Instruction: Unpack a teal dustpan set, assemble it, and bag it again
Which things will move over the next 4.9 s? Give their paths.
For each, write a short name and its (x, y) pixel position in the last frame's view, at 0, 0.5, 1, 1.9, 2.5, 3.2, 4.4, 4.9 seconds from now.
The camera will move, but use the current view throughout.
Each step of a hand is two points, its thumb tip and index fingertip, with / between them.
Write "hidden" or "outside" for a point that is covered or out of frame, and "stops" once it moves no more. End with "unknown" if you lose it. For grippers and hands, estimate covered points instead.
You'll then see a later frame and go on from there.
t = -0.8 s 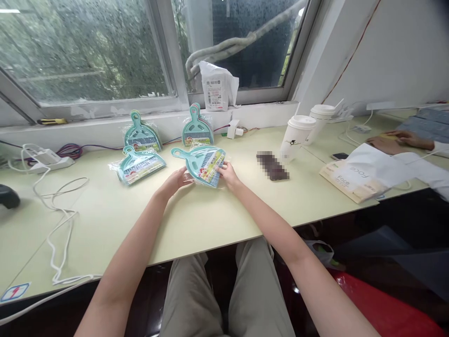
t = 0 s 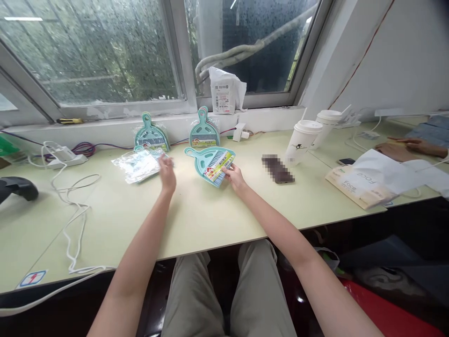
teal dustpan: (211, 164) (193, 170) (212, 173) (194, 179) (194, 179) (196, 181) (225, 183) (225, 181)
teal hand brush: (211, 163) (194, 171) (213, 174) (237, 177) (237, 177) (234, 181) (227, 187) (226, 184)
colorful paper label: (220, 166) (237, 159) (249, 159) stops
left hand: (171, 160)/(169, 158) (180, 163)/(183, 163) (203, 169)/(206, 162) (173, 170)/(178, 172) (177, 171)/(181, 173) (181, 173)/(180, 177) (203, 181)/(208, 181) (202, 184)/(208, 185)
right hand: (221, 167)/(224, 163) (237, 161)/(233, 162) (210, 170)/(211, 168) (265, 158)/(276, 156) (268, 168)/(284, 162) (227, 175)/(232, 174) (215, 182)/(217, 181) (215, 183)/(216, 181)

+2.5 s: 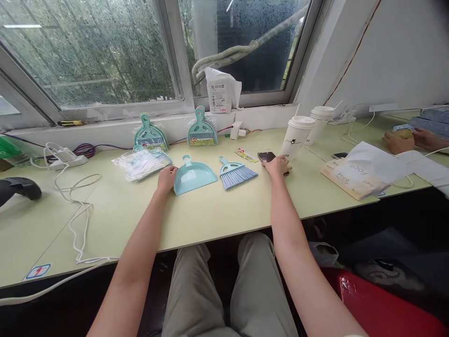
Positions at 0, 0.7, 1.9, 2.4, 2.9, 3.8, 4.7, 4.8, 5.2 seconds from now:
teal dustpan: (193, 176) (194, 178) (222, 180) (222, 178) (214, 175) (205, 169) stops
teal hand brush: (235, 173) (231, 177) (224, 183) (224, 180) (215, 178) (205, 170) stops
colorful paper label: (246, 155) (246, 155) (246, 155) (246, 155) (246, 155) (228, 164) stops
left hand: (176, 169)/(180, 171) (180, 170)/(178, 175) (201, 178)/(206, 178) (200, 180)/(206, 182) (212, 173)/(211, 168) (199, 171)/(195, 165) stops
right hand: (265, 165)/(280, 157) (224, 172)/(229, 171) (212, 179)/(215, 178) (212, 179)/(213, 178) (220, 160)/(220, 159) (231, 165)/(228, 163) stops

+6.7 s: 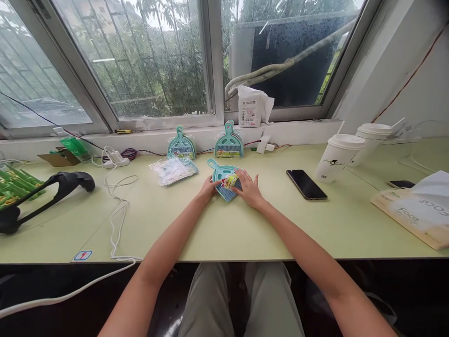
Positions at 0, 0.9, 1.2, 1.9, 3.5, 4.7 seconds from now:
right hand: (231, 185)/(231, 171) (242, 175)/(246, 168) unknown

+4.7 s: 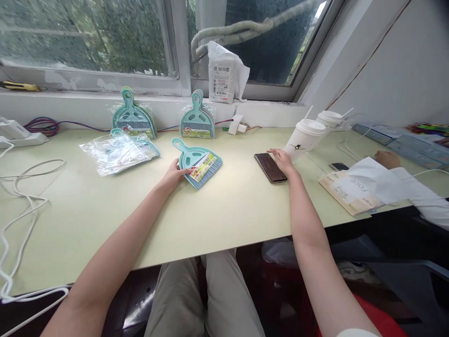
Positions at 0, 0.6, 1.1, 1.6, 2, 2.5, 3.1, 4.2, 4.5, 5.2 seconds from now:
clear plastic bag: (119, 153) (119, 153) (119, 153) (119, 153) (119, 153) (119, 153) (128, 155) (148, 162) (152, 162) (162, 154)
left hand: (194, 171)/(188, 160) (194, 172)/(187, 161) (193, 173)/(187, 160) (193, 172)/(187, 160) (191, 167)/(183, 156) (182, 158)/(188, 157) (143, 166)/(153, 152) (165, 168)/(172, 162) (158, 162)/(163, 155) (174, 160)/(176, 152)
right hand: (273, 147)/(267, 152) (275, 148)/(267, 152) (274, 149)/(266, 153) (259, 149)/(253, 152) (226, 157)/(231, 154) (213, 168)/(217, 164) (212, 170)/(215, 166) (213, 169)/(215, 164) (212, 172)/(214, 167) (211, 172)/(213, 167)

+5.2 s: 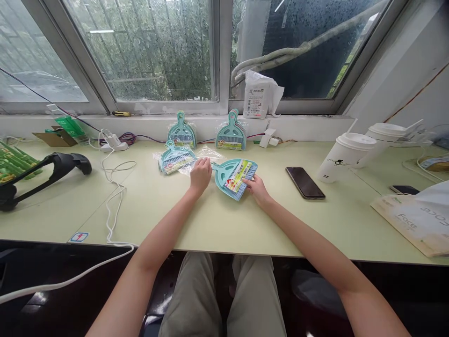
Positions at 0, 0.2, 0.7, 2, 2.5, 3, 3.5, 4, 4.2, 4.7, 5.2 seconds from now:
teal dustpan: (234, 177) (236, 177) (239, 167) (241, 162) (238, 163) (234, 164) (240, 167) (239, 167) (241, 166) (240, 160) (231, 144)
teal hand brush: (234, 177) (236, 177) (239, 167) (241, 161) (238, 163) (234, 164) (240, 167) (239, 167) (241, 166) (240, 161) (231, 145)
colorful paper label: (239, 176) (240, 175) (245, 169) (245, 167) (241, 170) (234, 169) (240, 173) (239, 173) (241, 172) (239, 170) (231, 153)
clear plastic bag: (201, 160) (207, 162) (231, 151) (240, 159) (238, 168) (235, 167) (240, 170) (239, 170) (241, 169) (240, 163) (231, 146)
left hand: (210, 165)/(212, 159) (218, 168)/(221, 163) (206, 158)/(188, 148) (238, 175)/(236, 168) (232, 177)/(233, 171) (222, 174)/(226, 169) (229, 180)/(233, 179) (231, 181)/(234, 178) (229, 170)/(233, 174) (223, 173)/(223, 173) (219, 155)/(218, 151)
right hand: (241, 179)/(243, 175) (242, 178)/(245, 174) (247, 173)/(250, 170) (248, 172)/(252, 167) (248, 169)/(247, 171) (256, 171)/(253, 172) (260, 168)/(257, 170) (255, 172)/(258, 163) (255, 172)/(255, 168) (254, 172)/(258, 168) (247, 155)/(245, 150)

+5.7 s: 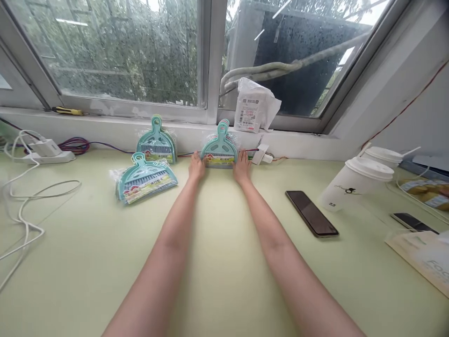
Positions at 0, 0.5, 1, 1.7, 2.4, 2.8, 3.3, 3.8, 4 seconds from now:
teal dustpan and brush set: (145, 180) (145, 180) (180, 218) (226, 215) (224, 200) (229, 208) (237, 205) (215, 198) (206, 201)
colorful paper label: (147, 188) (147, 188) (175, 231) (228, 233) (238, 216) (244, 218) (253, 215) (274, 214) (282, 213)
clear plastic bag: (144, 182) (144, 182) (180, 220) (225, 218) (220, 200) (196, 177) (124, 202) stops
left hand: (205, 158)/(198, 150) (192, 169)/(187, 154) (209, 227)/(213, 217) (215, 207)/(215, 199) (197, 195)/(206, 192) (173, 184)/(175, 177) (150, 187)/(136, 176) (197, 199)/(200, 198) (184, 193)/(191, 196)
right hand: (234, 161)/(241, 149) (239, 175)/(238, 163) (237, 206)/(232, 203) (250, 206)/(247, 195) (237, 204)/(242, 203) (243, 204)/(244, 203) (251, 200)/(253, 204) unknown

